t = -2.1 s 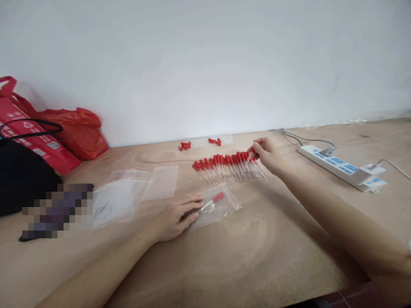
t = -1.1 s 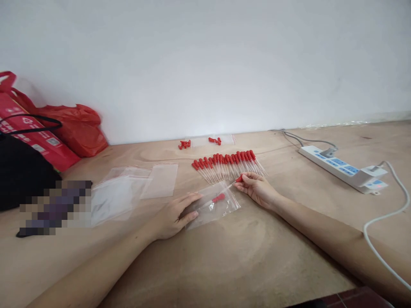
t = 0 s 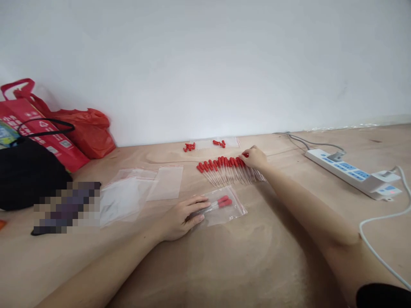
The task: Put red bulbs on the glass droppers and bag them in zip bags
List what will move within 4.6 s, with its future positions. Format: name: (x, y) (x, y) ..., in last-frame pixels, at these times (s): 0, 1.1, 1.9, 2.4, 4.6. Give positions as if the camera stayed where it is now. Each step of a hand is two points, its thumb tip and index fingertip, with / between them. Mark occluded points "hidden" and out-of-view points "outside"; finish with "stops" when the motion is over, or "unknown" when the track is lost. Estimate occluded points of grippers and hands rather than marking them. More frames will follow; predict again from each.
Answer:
glass dropper with red bulb: (249, 163) (227, 191) (216, 200) (216, 200) hidden
glass dropper with red bulb: hidden hidden (239, 167) (237, 163) (212, 195)
right hand: (240, 156)/(242, 156) (235, 190)/(235, 184) (234, 161)/(235, 160) (235, 152)/(236, 153) (246, 160)/(246, 152)

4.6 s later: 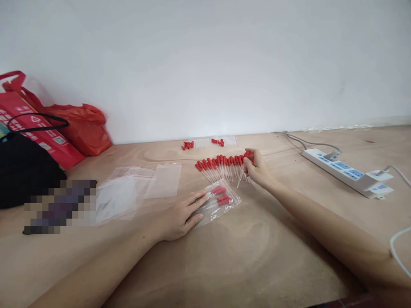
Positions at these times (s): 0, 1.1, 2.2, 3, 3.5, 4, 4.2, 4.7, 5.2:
clear zip bag: (215, 202) (215, 203) (212, 209) (192, 194) (179, 182) (172, 174) stops
clear zip bag: hidden hidden hidden hidden hidden hidden (137, 179) (187, 210) (200, 205)
glass dropper with red bulb: (243, 170) (225, 186) hidden hidden hidden hidden hidden hidden hidden
left hand: (200, 215)/(210, 198) (200, 214)/(212, 199) (201, 207)/(207, 191) (184, 179)/(175, 168) unknown
right hand: (244, 159)/(245, 151) (227, 188)/(233, 185) (222, 194)/(226, 194) (225, 186)/(224, 187) (226, 190)/(224, 191) (225, 190)/(224, 192) (225, 191)/(223, 192) (241, 159)/(239, 159) (237, 157)/(238, 158)

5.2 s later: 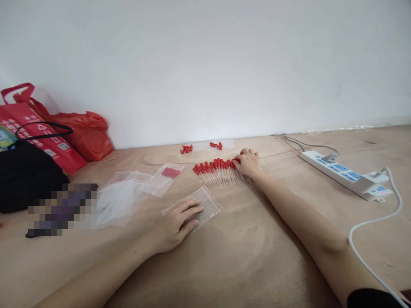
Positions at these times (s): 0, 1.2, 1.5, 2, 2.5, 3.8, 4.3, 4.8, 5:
clear zip bag: (196, 209) (210, 209) (209, 208) (209, 208) (215, 204) stops
glass dropper with red bulb: (240, 169) (239, 184) (227, 193) (220, 200) (223, 202) (222, 208) stops
glass dropper with red bulb: hidden hidden hidden hidden hidden (237, 167) (244, 180) (225, 200) (221, 203)
left hand: (196, 222)/(205, 211) (210, 222)/(220, 210) (210, 222)/(219, 204) (210, 221)/(218, 203) (205, 220)/(211, 203) (204, 221)/(211, 214) (203, 221)/(212, 211) (204, 221)/(211, 203) (205, 220)/(212, 205)
right hand: (234, 161)/(236, 161) (250, 169)/(252, 173) (237, 180)/(240, 180) (231, 191)/(234, 191) (234, 193)/(237, 193) (237, 168)/(237, 159) (242, 176)/(250, 170) (233, 199)/(235, 196) (232, 199)/(232, 201)

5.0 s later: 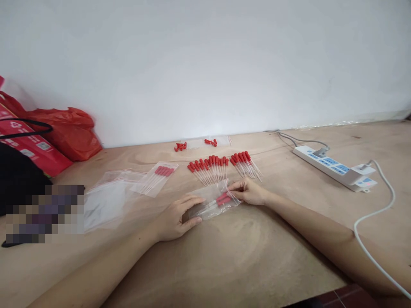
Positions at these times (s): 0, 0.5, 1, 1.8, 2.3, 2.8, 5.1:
glass dropper with red bulb: hidden (230, 167) (228, 175) (222, 192) (215, 199) stops
glass dropper with red bulb: hidden hidden hidden hidden hidden (224, 168) (211, 195)
right hand: (227, 196)/(227, 198) (228, 166)/(229, 164) unknown

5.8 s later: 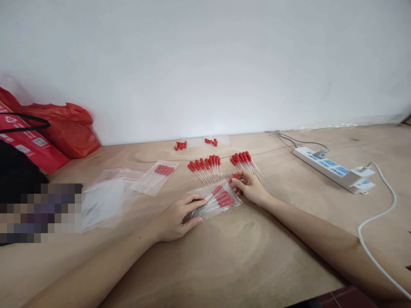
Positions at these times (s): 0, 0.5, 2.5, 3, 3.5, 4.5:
clear zip bag: (213, 199) (214, 199) (160, 184) (160, 178) stops
clear zip bag: hidden hidden hidden hidden (102, 195) (211, 209)
glass dropper with red bulb: (226, 185) (219, 193) hidden hidden hidden hidden
left hand: (200, 219)/(210, 204) (200, 218)/(210, 201) (173, 174)/(168, 170) (130, 178)/(112, 175) (118, 187)/(120, 193) (207, 238)/(221, 216)
right hand: (231, 179)/(234, 177) (226, 187)/(228, 188) (222, 196)/(219, 190) (222, 195)/(219, 191) (223, 193)/(220, 189) (219, 165)/(222, 162)

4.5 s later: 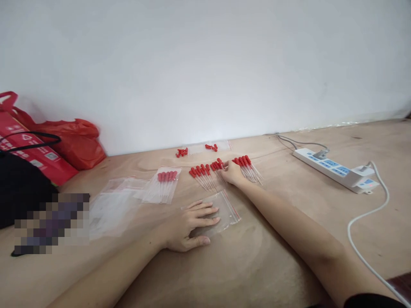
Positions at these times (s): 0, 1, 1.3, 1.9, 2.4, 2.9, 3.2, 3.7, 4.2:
clear zip bag: (212, 215) (214, 215) (214, 215) (214, 213) (214, 211) (218, 213) stops
glass dropper with red bulb: (223, 172) (241, 182) (234, 191) (230, 198) (223, 210) (225, 212) (223, 218) stops
glass dropper with red bulb: hidden hidden hidden hidden hidden hidden hidden (223, 170) (239, 173)
left hand: (209, 244)/(222, 221) (207, 235)/(217, 220) (207, 232)/(217, 220) (209, 232)/(214, 209) (212, 230)/(218, 207) (203, 232)/(211, 215) (202, 231)/(212, 219) (203, 233)/(211, 225) (203, 235)/(212, 221)
right hand: (220, 171)/(222, 167) (236, 180)/(240, 178) (232, 186)/(235, 185) (238, 188)/(239, 186) (232, 209)/(233, 204) (236, 208)/(236, 209) (234, 201)/(233, 208) (218, 171)/(220, 163) (236, 165)/(240, 154)

